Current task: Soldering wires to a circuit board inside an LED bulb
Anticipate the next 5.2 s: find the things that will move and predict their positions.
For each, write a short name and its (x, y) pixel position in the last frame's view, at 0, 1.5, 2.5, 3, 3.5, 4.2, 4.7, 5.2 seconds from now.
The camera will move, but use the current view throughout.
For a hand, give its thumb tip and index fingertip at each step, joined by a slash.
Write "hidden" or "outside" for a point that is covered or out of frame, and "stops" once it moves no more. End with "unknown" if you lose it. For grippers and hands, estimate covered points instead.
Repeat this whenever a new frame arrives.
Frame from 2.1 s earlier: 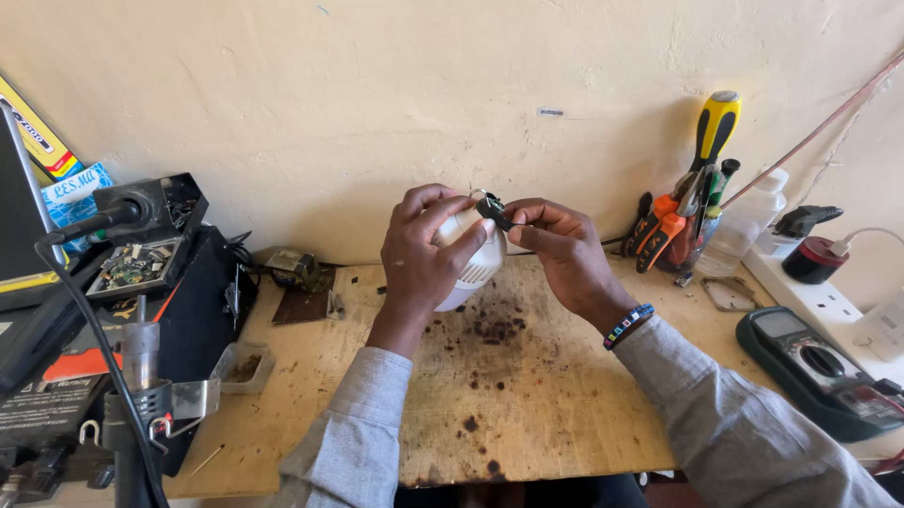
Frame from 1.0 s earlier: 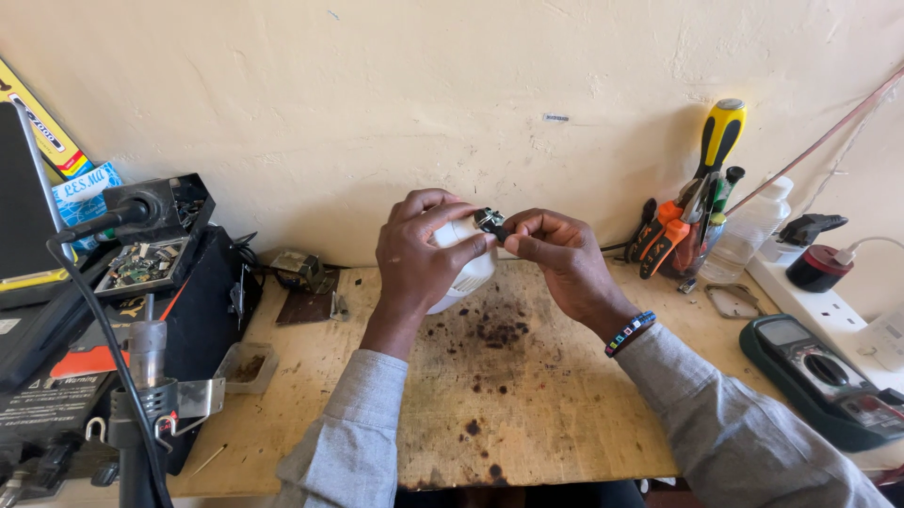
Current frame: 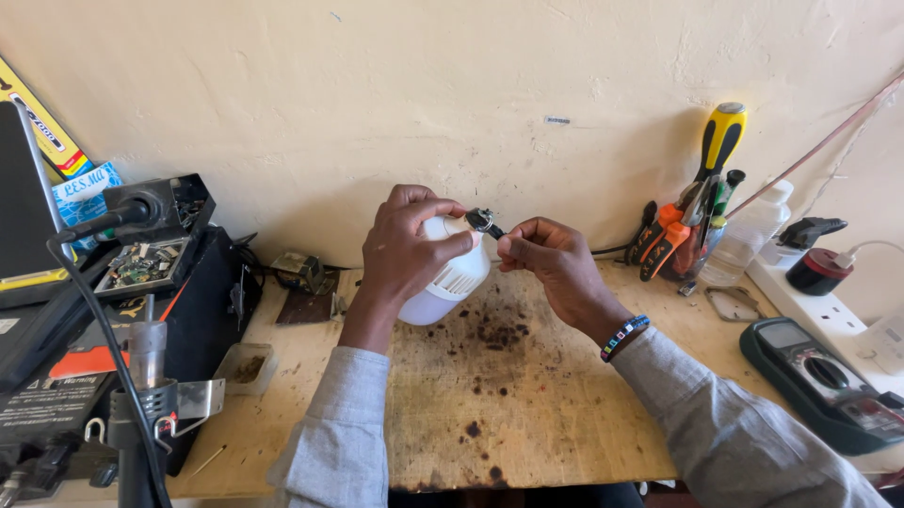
strip of black tape: (492, 230) (484, 225) (489, 230) (486, 225) (492, 226) (515, 223) (506, 227) (504, 226)
small green circuit board: (480, 217) (482, 217) (486, 219) (487, 219) (492, 229) (508, 254) (493, 258) (488, 253)
left hand: (471, 240)/(461, 215) (477, 234)/(464, 210) (480, 236)/(464, 214) (481, 234)/(468, 211) (490, 241)/(486, 220) (495, 270)/(499, 239) (477, 273)/(487, 243) (474, 274)/(479, 242)
right hand: (501, 243)/(506, 245) (493, 231)/(496, 234) (496, 244)/(493, 231) (495, 238)/(499, 254) (492, 229)/(501, 249) (536, 184)/(530, 207) (531, 200)/(527, 219) (531, 203)/(525, 222)

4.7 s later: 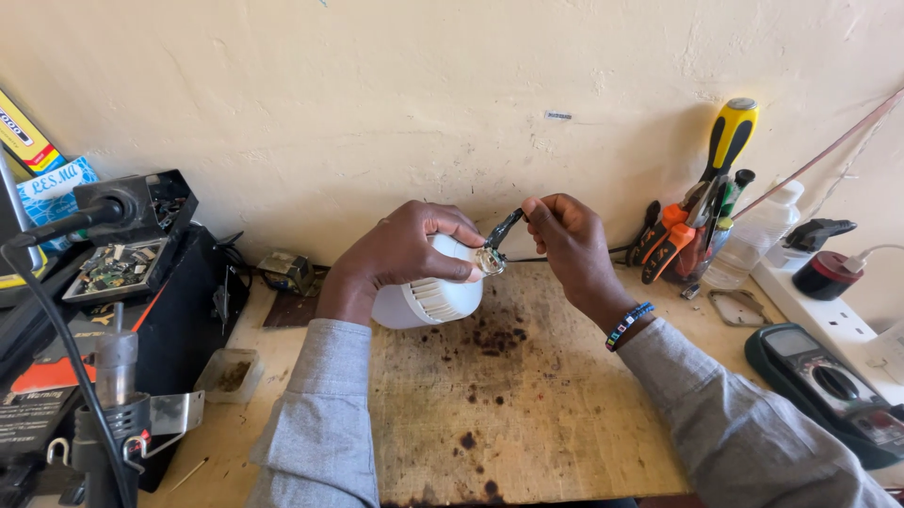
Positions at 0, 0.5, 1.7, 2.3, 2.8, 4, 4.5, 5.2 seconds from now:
white LED bulb: (428, 292) (425, 289) (420, 287) (436, 280) (433, 264) stops
strip of black tape: (504, 227) (502, 226) (503, 226) (499, 218) (501, 231) (491, 225) (478, 231) (471, 235)
small green circuit board: (490, 261) (485, 256) (473, 250) (479, 232) (466, 218) (481, 222) (471, 211) (466, 200)
left hand: (473, 277)/(484, 246) (470, 278)/(475, 244) (461, 272)/(465, 239) (461, 248)/(472, 219) (434, 208)/(458, 196) (474, 227)/(480, 213) (469, 212)/(472, 204) (473, 209)/(476, 204)
right hand: (531, 200)/(526, 220) (530, 203)/(524, 223) (539, 203)/(532, 220) (530, 215)/(513, 188) (518, 242)/(500, 223) (500, 225)/(497, 218) (488, 234)/(488, 226) (485, 243)/(481, 243)

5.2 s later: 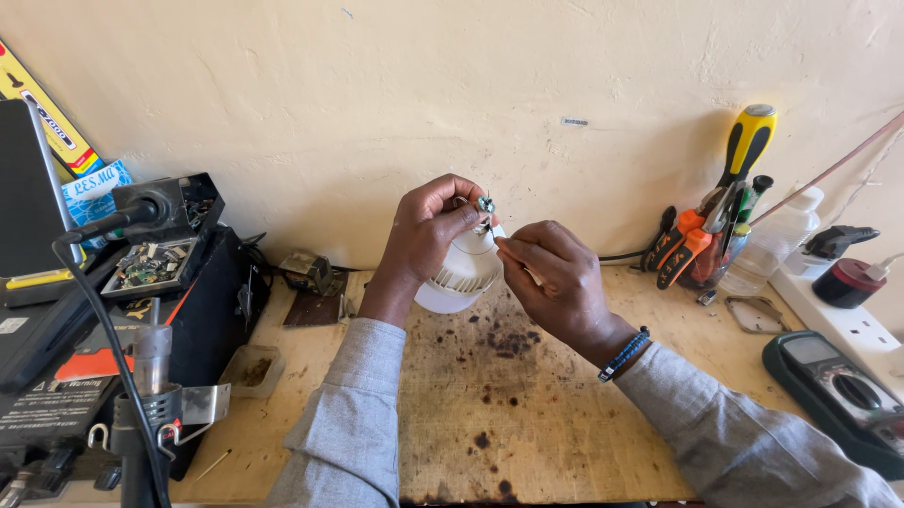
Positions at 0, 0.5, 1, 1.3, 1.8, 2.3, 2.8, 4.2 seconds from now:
white LED bulb: (458, 270) (444, 259) (446, 260) (436, 259) (492, 277) (496, 277) (494, 275) (478, 271)
strip of black tape: (496, 237) (513, 231) (570, 290) stops
small green circuit board: (484, 205) (438, 189) (446, 192) (441, 190) (531, 245) (529, 246) (527, 233) (541, 234)
left hand: (492, 213)/(494, 208) (445, 197)/(450, 190) (448, 195)/(455, 188) (445, 196)/(450, 186) (533, 240)/(545, 229) (532, 239)/(542, 234) (523, 226)/(533, 221) (535, 230)/(534, 231)
right hand: (502, 247)/(499, 247) (527, 235)/(519, 228) (535, 257)/(530, 264) (525, 257)/(524, 251) (541, 240)/(542, 235) (541, 246)/(539, 239) (564, 226)/(558, 228) (546, 232)/(545, 227)

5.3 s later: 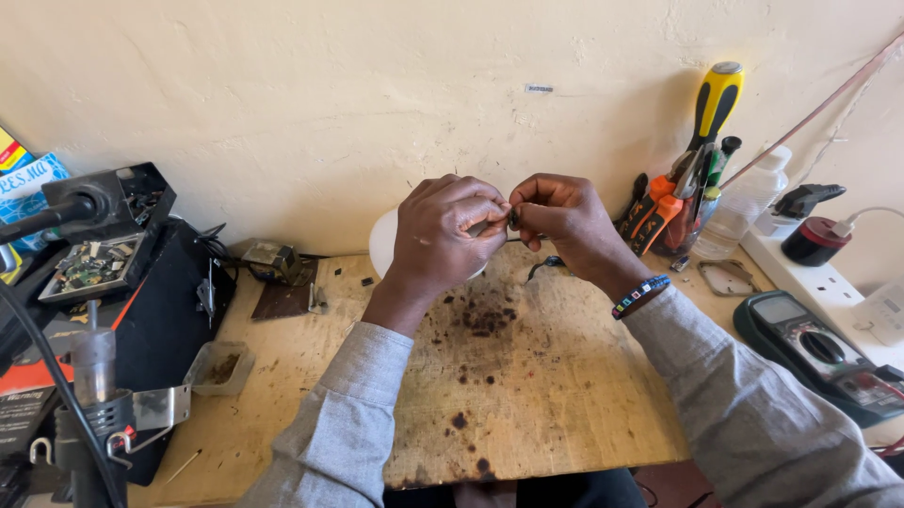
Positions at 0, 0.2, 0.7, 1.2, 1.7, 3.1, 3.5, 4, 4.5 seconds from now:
white LED bulb: (410, 246) (400, 244) (399, 246) (397, 246) (389, 244) stops
small green circuit board: (511, 217) (509, 219) (509, 226) (498, 218) (507, 228) (506, 244) (506, 246) (500, 250) (499, 236)
left hand: (500, 212)/(498, 223) (495, 214)/(496, 227) (499, 220)/(501, 230) (486, 217)/(492, 212) (493, 223)/(501, 220) (485, 234)/(488, 233) (495, 251)/(494, 246) (491, 243)/(491, 242) (495, 242)/(501, 250)
right hand: (516, 215)/(511, 212) (514, 219)/(507, 215) (513, 219)/(510, 222) (510, 218)/(506, 212) (513, 230)/(508, 224) (511, 258)/(507, 233) (511, 259)/(508, 234) (504, 267)/(504, 246) (502, 257)/(506, 241)

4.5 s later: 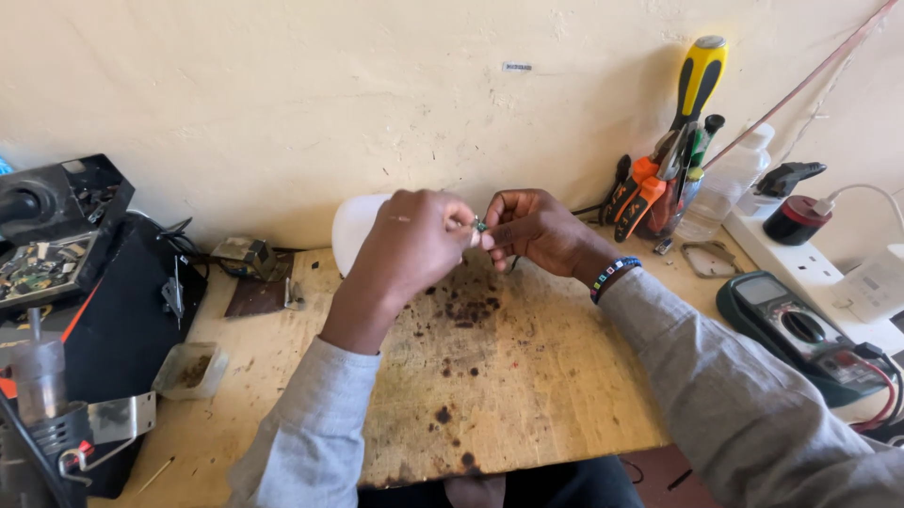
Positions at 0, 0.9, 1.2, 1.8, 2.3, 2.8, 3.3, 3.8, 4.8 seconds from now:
small green circuit board: (480, 224) hidden hidden hidden hidden (456, 238) (443, 232) stops
black soldering iron: (14, 206) (14, 206) (14, 206) (267, 139) (613, 76) (612, 206) (588, 220) (572, 230) (562, 239)
left hand: (476, 231)/(482, 240) (522, 278)/(521, 243) (608, 280)/(605, 266) (606, 266)/(604, 237) (501, 272)/(498, 244) (459, 255)/(451, 227) (446, 243)/(435, 222) (446, 250)/(436, 225) (438, 248)/(430, 228)
right hand: (484, 246)/(488, 229) (533, 216)/(530, 208) (488, 192)/(478, 184) (269, 176)/(266, 162) (659, 45)/(631, 61) (545, 198)/(576, 191) (520, 211)/(525, 215) (514, 219)/(518, 217) (510, 228)/(514, 221)

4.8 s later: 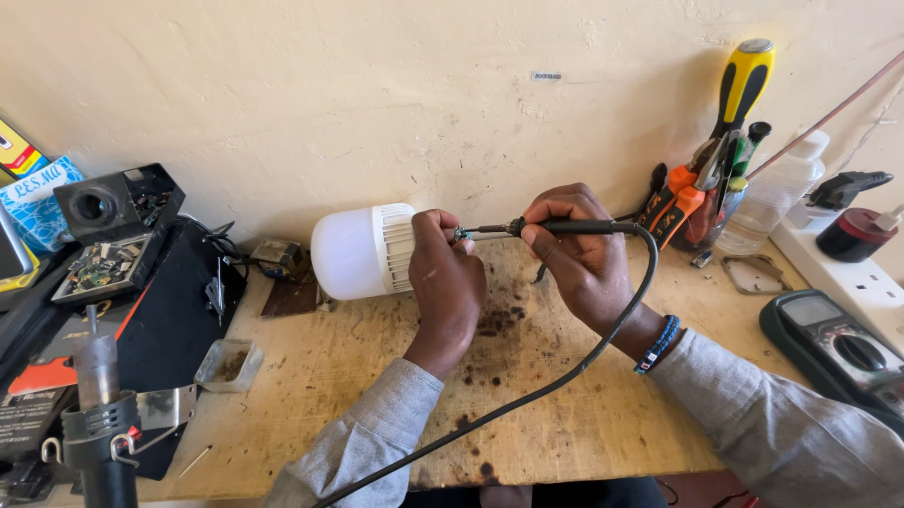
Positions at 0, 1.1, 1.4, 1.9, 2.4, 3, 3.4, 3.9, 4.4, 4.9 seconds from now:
left hand: (458, 245)/(450, 225) (460, 244)/(453, 226) (460, 244)/(453, 227) (460, 243)/(453, 226) (468, 249)/(460, 230) (472, 244)/(469, 223) stops

